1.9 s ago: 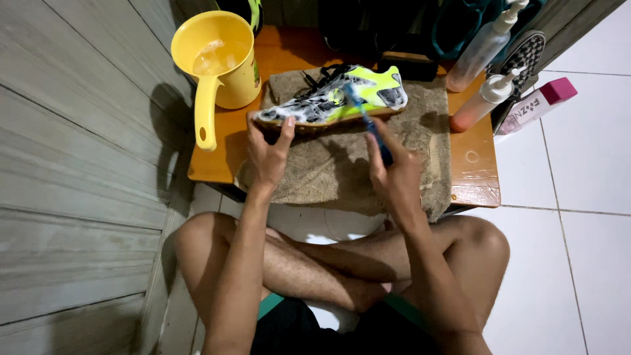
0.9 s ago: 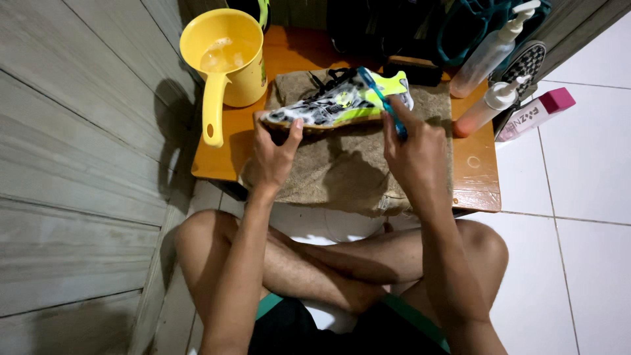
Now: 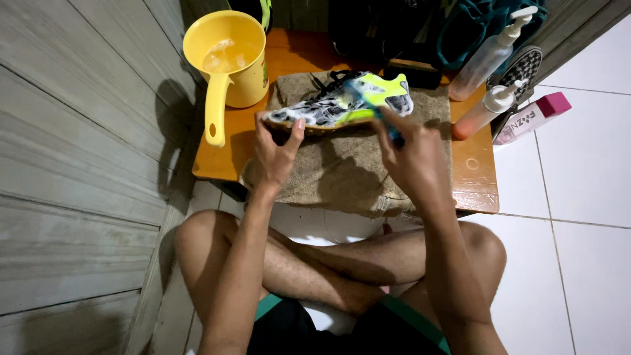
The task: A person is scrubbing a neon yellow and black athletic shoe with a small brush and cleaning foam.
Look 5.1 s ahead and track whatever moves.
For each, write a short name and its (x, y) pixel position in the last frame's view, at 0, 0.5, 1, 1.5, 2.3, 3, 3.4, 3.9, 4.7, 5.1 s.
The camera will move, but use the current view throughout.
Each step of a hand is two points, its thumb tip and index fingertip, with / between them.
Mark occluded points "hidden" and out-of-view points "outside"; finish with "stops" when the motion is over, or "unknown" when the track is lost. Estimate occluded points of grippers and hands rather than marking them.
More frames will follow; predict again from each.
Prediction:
blue toothbrush: (375, 111) (364, 120) (359, 113) (341, 116) (319, 125) (354, 131) (356, 133) (385, 134) (417, 123) (422, 126)
right hand: (384, 122)/(383, 110) (370, 133)/(370, 120) (364, 123)/(363, 113) (346, 132)/(343, 121) (329, 142)/(322, 128) (357, 145)/(357, 130) (354, 153)/(352, 136) (381, 151)/(378, 141) (409, 142)/(406, 130) (418, 140)/(420, 130)

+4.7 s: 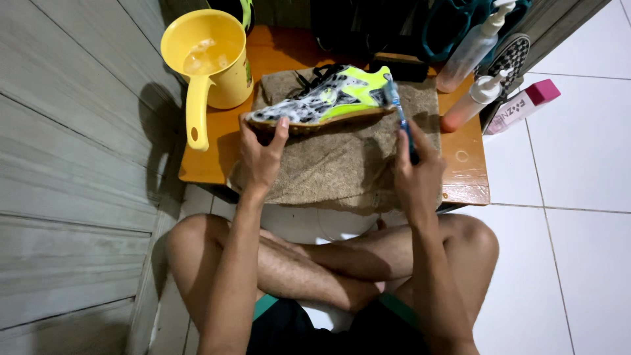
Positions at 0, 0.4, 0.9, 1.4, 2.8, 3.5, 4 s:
blue toothbrush: (402, 118) (408, 121) (407, 119) (406, 121) (397, 111) (380, 119) (389, 121)
right hand: (395, 137)/(392, 126) (404, 135)/(407, 125) (404, 136)/(401, 126) (398, 139)/(398, 126) (395, 128)/(392, 115) (382, 133)/(380, 123) (394, 134)/(390, 125)

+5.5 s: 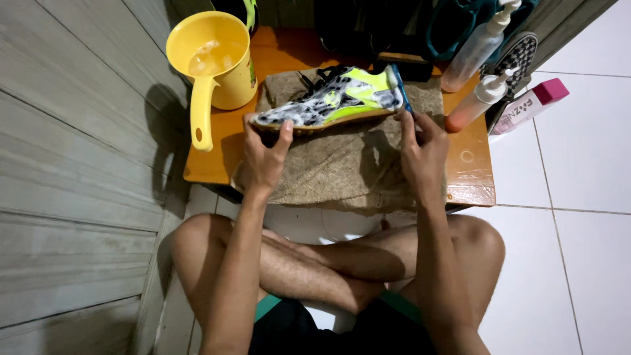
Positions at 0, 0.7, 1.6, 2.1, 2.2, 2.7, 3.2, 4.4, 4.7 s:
blue toothbrush: (406, 104) (370, 107) (363, 114) (343, 129) (350, 123) (370, 119) (403, 112) (383, 116) (388, 113)
right hand: (404, 114)/(395, 114) (368, 118)/(370, 114) (361, 127)/(363, 119) (339, 149)/(336, 138) (352, 139)/(349, 131) (364, 136)/(363, 127) (400, 126)/(399, 114) (381, 127)/(374, 121) (383, 127)/(374, 126)

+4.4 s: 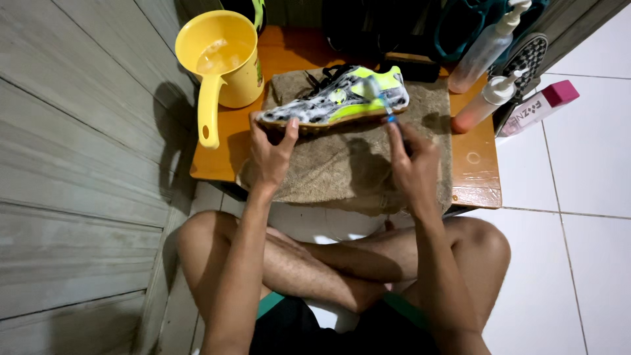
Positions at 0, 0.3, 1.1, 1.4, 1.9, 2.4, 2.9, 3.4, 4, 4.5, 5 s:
blue toothbrush: (389, 116) (394, 113) (398, 107) (416, 104) (419, 107) (418, 115) (409, 115) (384, 120) (377, 118) (383, 124) (376, 110)
left hand: (304, 120)/(281, 118) (302, 123)/(279, 120) (302, 121)/(279, 119) (300, 121)/(276, 118) (303, 117)/(280, 115) (302, 108)/(272, 105) (301, 109)/(271, 104) (301, 116)/(277, 113) (306, 120)/(283, 119) (303, 112)/(279, 112) (305, 121)/(280, 117)
right hand: (387, 127)/(380, 121) (390, 127)/(380, 126) (387, 122)/(384, 120) (411, 114)/(407, 113) (418, 115)/(404, 120) (414, 124)/(403, 128) (406, 127)/(394, 131) (380, 133)/(374, 133) (371, 135)/(365, 137) (372, 141)/(368, 144) (370, 121)/(368, 125)

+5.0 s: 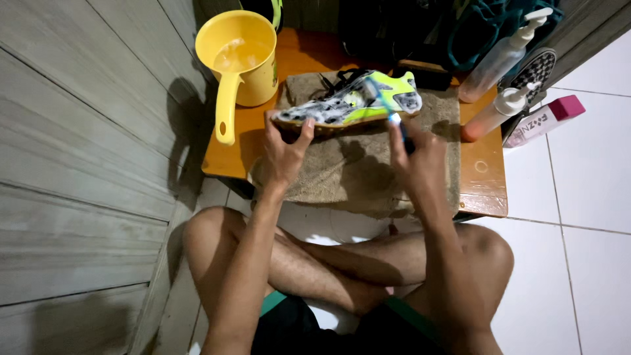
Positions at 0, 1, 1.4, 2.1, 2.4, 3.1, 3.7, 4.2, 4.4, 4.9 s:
blue toothbrush: (390, 114) (355, 128) (322, 133) (356, 147) (370, 139) (373, 133) (392, 130) (376, 134) (395, 126) (415, 124)
right hand: (384, 125)/(381, 129) (356, 140)/(356, 143) (328, 140)/(333, 137) (352, 160)/(351, 155) (361, 158)/(360, 148) (377, 143)/(372, 142) (383, 145)/(379, 154) (382, 141)/(376, 141) (395, 136)/(385, 139) (411, 135)/(406, 132)

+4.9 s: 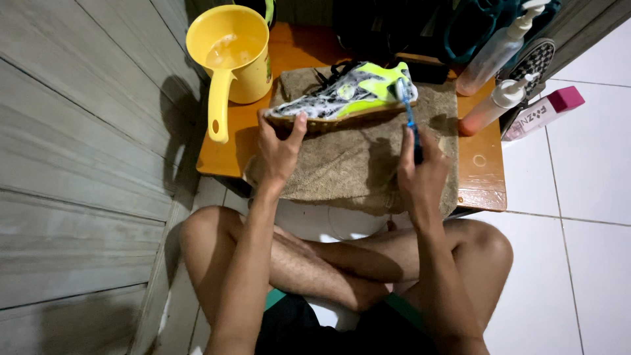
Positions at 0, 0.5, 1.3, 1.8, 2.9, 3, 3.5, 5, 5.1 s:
blue toothbrush: (410, 119) (424, 119) (422, 105) (420, 111) (411, 119) (418, 117) (423, 119) (377, 130) (393, 121)
right hand: (406, 130)/(402, 127) (418, 129)/(412, 124) (421, 115)/(409, 119) (418, 125)/(406, 126) (404, 131)/(397, 133) (413, 128)/(403, 131) (418, 130)/(407, 134) (382, 140)/(374, 143) (386, 136)/(377, 139)

